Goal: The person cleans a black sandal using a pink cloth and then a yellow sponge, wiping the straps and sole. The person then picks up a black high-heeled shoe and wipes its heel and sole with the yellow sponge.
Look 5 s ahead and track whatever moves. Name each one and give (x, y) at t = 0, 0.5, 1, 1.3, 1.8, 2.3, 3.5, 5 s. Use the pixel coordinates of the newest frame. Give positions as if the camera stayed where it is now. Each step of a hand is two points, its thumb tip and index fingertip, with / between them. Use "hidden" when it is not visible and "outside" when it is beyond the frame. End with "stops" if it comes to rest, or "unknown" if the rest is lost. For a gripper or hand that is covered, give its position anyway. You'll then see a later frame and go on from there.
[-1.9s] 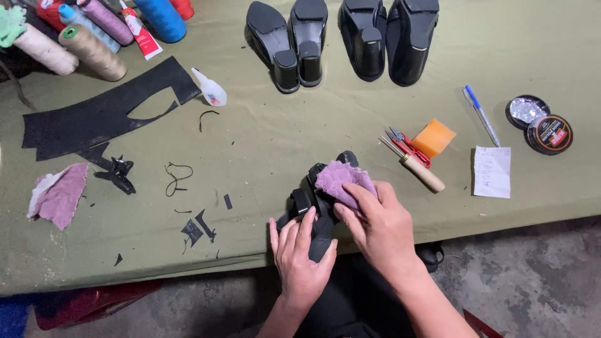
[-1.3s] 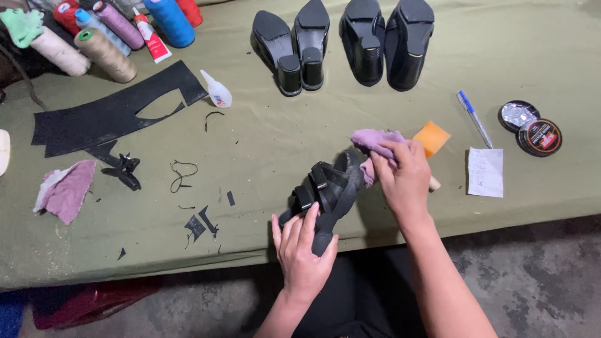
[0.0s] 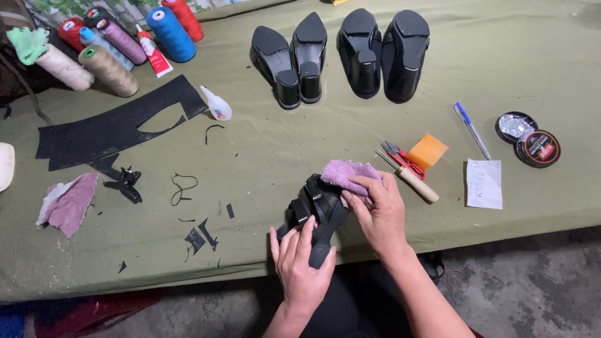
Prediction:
fluffy pink cloth: (350, 176) (357, 170) (372, 176) (340, 197) (340, 183) (359, 159) (342, 201) (337, 203)
right hand: (346, 194)/(352, 179) (353, 186)/(360, 173) (370, 190)/(380, 179) (339, 216)/(346, 203) (338, 194)/(345, 187) (357, 169)/(364, 163) (352, 211)/(353, 199) (353, 223)/(346, 211)

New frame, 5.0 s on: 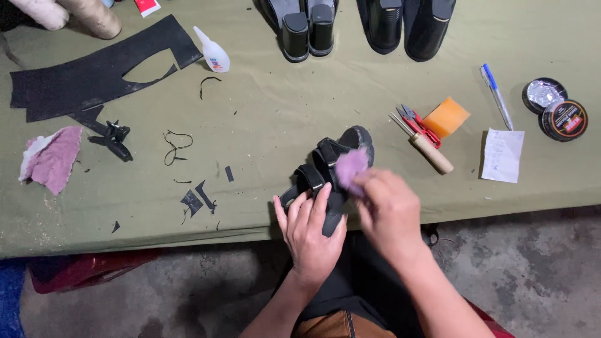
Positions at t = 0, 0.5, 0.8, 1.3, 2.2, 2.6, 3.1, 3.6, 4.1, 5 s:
black strappy sandal: (324, 174) (331, 183) (339, 182) (332, 185) (308, 186) (300, 161) (315, 153) (319, 158) stops
fluffy pink cloth: (351, 169) (364, 132) (383, 161) (448, 225) (362, 196) (366, 201) (393, 195) (351, 214) (271, 218) (207, 162)
left hand: (343, 212)/(330, 187) (344, 216)/(334, 198) (347, 217)/(349, 203) (335, 226)/(322, 206) (288, 223)/(273, 188) (314, 203)/(284, 174) (352, 194)/(307, 172) (346, 220)/(327, 183) (276, 219)/(289, 199) (211, 176)/(192, 150)
right hand: (367, 191)/(360, 178) (375, 143)/(373, 126) (394, 183)/(388, 169) (451, 233)/(444, 220) (366, 203)/(365, 188) (366, 206)/(367, 190) (397, 201)/(401, 184) (366, 219)/(359, 204) (290, 278)/(283, 236) (417, 206)/(424, 191)

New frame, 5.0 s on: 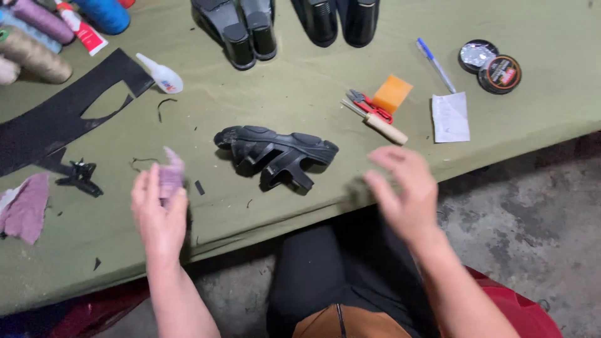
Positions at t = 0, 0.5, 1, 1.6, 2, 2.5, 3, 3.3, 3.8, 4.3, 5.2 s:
fluffy pink cloth: (171, 177) (184, 192) stops
yellow-orange sponge: (392, 93) (389, 89) (466, 43) (485, 33) (470, 42) (476, 38) (473, 43) (471, 44) (482, 37) (440, 42) (311, 129)
left hand: (172, 189)/(147, 166) (249, 189)/(220, 147) (277, 174)/(253, 128) (273, 171)/(244, 118) (272, 170)/(243, 118) (272, 173)/(239, 116) (271, 173)/(238, 117) (270, 171)/(237, 117) (269, 171)/(237, 117) (268, 172)/(241, 125) (275, 177)/(242, 127)
right hand: (366, 175)/(368, 159) (380, 102)/(399, 72) (464, 48)/(473, 27) (490, 36)/(484, 34) (476, 41)/(479, 42) (473, 48)/(483, 38) (470, 50)/(471, 43) (474, 51)/(475, 41) (483, 46)/(481, 42) (436, 59)/(438, 44) (320, 135)/(309, 137)

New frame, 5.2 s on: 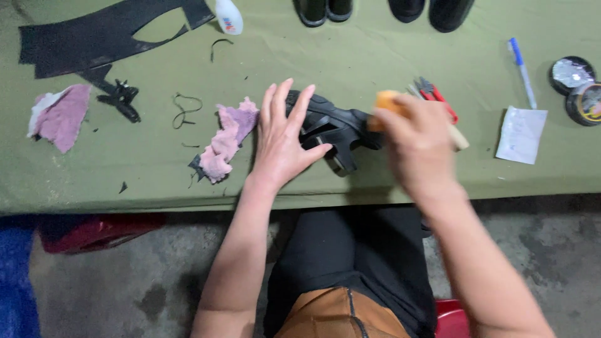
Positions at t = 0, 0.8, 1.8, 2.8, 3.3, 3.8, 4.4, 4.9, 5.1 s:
black strappy sandal: (336, 129) (326, 127) (311, 128) (325, 124) (334, 115) (326, 131) (319, 136) (335, 140) (339, 131)
yellow-orange sponge: (386, 108) (345, 91) (318, 92) (373, 99) (394, 87) (394, 91) (365, 87) (276, 142) (289, 143)
left hand: (327, 149)/(312, 87) (326, 151)/(290, 81) (315, 155)/(264, 80) (316, 145)/(258, 79) (325, 128)/(272, 62) (286, 140)/(269, 93) (278, 134)/(274, 113) (277, 140)/(273, 120) (280, 140)/(274, 120)
right hand: (393, 116)/(381, 116) (353, 106)/(346, 94) (328, 104)/(317, 100) (377, 114)/(371, 115) (397, 106)/(396, 81) (400, 104)/(397, 84) (369, 104)/(365, 82) (286, 144)/(281, 138) (291, 146)/(286, 140)

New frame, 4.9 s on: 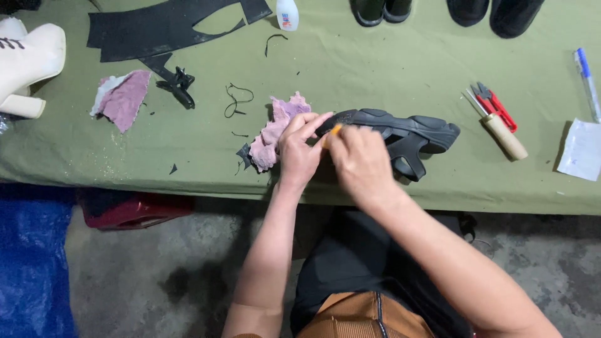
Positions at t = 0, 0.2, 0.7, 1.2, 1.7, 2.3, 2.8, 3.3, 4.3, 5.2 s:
black strappy sandal: (393, 137) (398, 128) (388, 128) (389, 135) (400, 132) (388, 103) (378, 94) stops
yellow-orange sponge: (332, 135) (347, 137) (350, 192) (471, 154) (370, 145) (446, 143) (446, 144) (438, 142) (441, 145) (448, 142)
long black thread: (238, 100) (238, 100) (238, 100) (238, 100) (238, 100) (238, 100) (238, 100) (235, 95) (206, 99) (176, 159)
left hand: (330, 134)/(331, 113) (332, 135)/(331, 114) (335, 124)/(332, 104) (338, 127)/(343, 104) (344, 137)/(347, 113) (337, 101)/(332, 80) (327, 96)/(324, 79) (230, 105)/(225, 91) (192, 99)/(196, 101) (165, 161)/(169, 160)
right hand: (341, 138)/(337, 132) (349, 140)/(344, 134) (359, 192)/(359, 187) (472, 161)/(469, 148) (374, 155)/(374, 145) (452, 155)/(453, 139) (451, 153)/(455, 137) (444, 153)/(448, 136) (445, 156)/(450, 138) (453, 152)/(456, 134)

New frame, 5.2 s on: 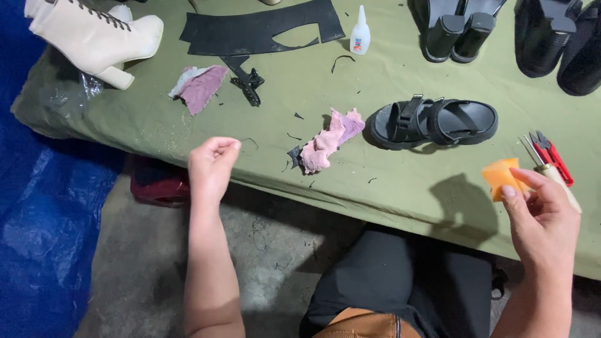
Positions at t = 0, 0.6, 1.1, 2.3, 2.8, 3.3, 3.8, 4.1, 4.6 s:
black strappy sandal: (431, 123) (431, 123) (431, 123) (453, 133) (455, 152) (456, 157) (458, 148) stops
yellow-orange sponge: (503, 178) (511, 179) (518, 184) (538, 188) (538, 192) (529, 191) (524, 189) (519, 187) (534, 172)
long black thread: (244, 144) (287, 109) stops
left hand: (237, 143)/(239, 143) (285, 113)/(276, 89) (382, 123)/(382, 96) (412, 164)/(427, 113) (419, 180)/(427, 143) (422, 179)/(419, 133) (417, 156)/(426, 127) (418, 147)/(426, 125) (416, 149)/(424, 126)
right hand: (507, 188)/(513, 172) (517, 189)/(524, 175) (523, 194)/(535, 181) (532, 200)/(547, 187) (535, 203)/(547, 188) (526, 199)/(538, 186) (522, 198)/(533, 186) (519, 197)/(531, 185) (535, 184)/(552, 171)

